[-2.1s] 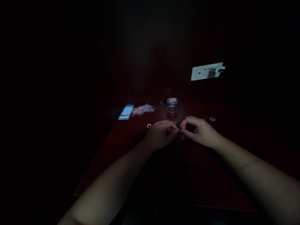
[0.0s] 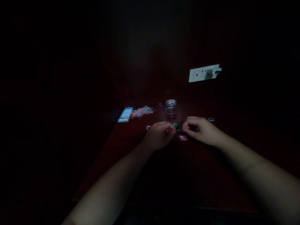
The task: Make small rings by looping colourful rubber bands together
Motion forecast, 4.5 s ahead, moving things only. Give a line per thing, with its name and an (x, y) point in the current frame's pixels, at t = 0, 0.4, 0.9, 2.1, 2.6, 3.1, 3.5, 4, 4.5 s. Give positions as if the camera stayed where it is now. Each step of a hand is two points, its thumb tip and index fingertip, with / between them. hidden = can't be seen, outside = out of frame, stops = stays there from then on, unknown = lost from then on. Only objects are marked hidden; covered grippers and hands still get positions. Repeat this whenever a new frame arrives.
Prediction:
thin purple rubber band: (179, 130) (199, 129) (202, 131) hidden hidden hidden hidden hidden hidden
thin purple rubber band: hidden hidden hidden hidden hidden (156, 116) (177, 129) stops
left hand: (174, 132)/(175, 132) (173, 131)/(174, 132) (173, 131)/(174, 132) (138, 122)/(139, 117) (141, 123)/(142, 119) (153, 118)/(154, 118) (172, 129)/(174, 130) (174, 130)/(176, 127) (174, 130)/(177, 131)
right hand: (184, 130)/(184, 132) (204, 129)/(202, 129) (206, 131)/(204, 131) (193, 119)/(192, 121) (193, 119)/(192, 120) (188, 122)/(187, 125) (179, 131)/(179, 131) (180, 131)/(180, 133) (179, 131)/(180, 134)

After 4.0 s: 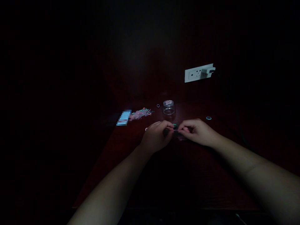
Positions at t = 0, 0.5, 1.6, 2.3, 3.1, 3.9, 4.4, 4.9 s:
left hand: (172, 131)/(174, 128) (172, 131)/(176, 132) (173, 132)/(174, 133) (174, 133)/(173, 134) (175, 135)/(173, 135) (174, 134)/(176, 134) (173, 134)/(173, 134) (173, 134)/(172, 134)

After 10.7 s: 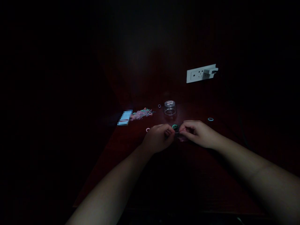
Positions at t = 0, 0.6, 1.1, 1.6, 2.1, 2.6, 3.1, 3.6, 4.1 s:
thin purple rubber band: (177, 133) (183, 136) (184, 137) (202, 133) (203, 132) (200, 133) (199, 134) hidden hidden
left hand: (173, 135)/(174, 135) (173, 136)/(173, 136) (172, 136)/(173, 137) (173, 136)/(173, 137) (173, 136)/(173, 137) (172, 136)/(173, 137) (172, 136)/(173, 137) (153, 122)/(156, 122) (140, 125)/(142, 119)
right hand: (180, 133)/(181, 136) (184, 135)/(186, 138) (185, 135)/(186, 138) (205, 133)/(203, 133) (206, 134)/(203, 132) (200, 130)/(200, 132) (198, 132)/(199, 133) (195, 114)/(199, 122) (191, 119)/(191, 117)

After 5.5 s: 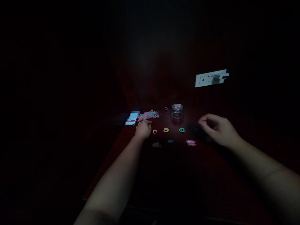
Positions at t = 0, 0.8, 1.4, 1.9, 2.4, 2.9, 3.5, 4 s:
thin pink rubber band: hidden (175, 127) (184, 132) (185, 133) (185, 133) (185, 132) (185, 135) (185, 135)
left hand: (151, 125)/(152, 122) (174, 128)/(175, 125) (182, 132)/(182, 130) (182, 133)/(183, 132) (181, 135)/(182, 134) (181, 133)/(181, 134) (181, 134)/(181, 136) (181, 136)/(181, 138)
right hand: (199, 123)/(200, 125) (189, 134)/(190, 135) (187, 133)/(186, 131) (188, 133)/(189, 136) (189, 133)/(190, 136) (189, 133)/(190, 136) (186, 140)/(186, 137) (187, 134)/(188, 138)

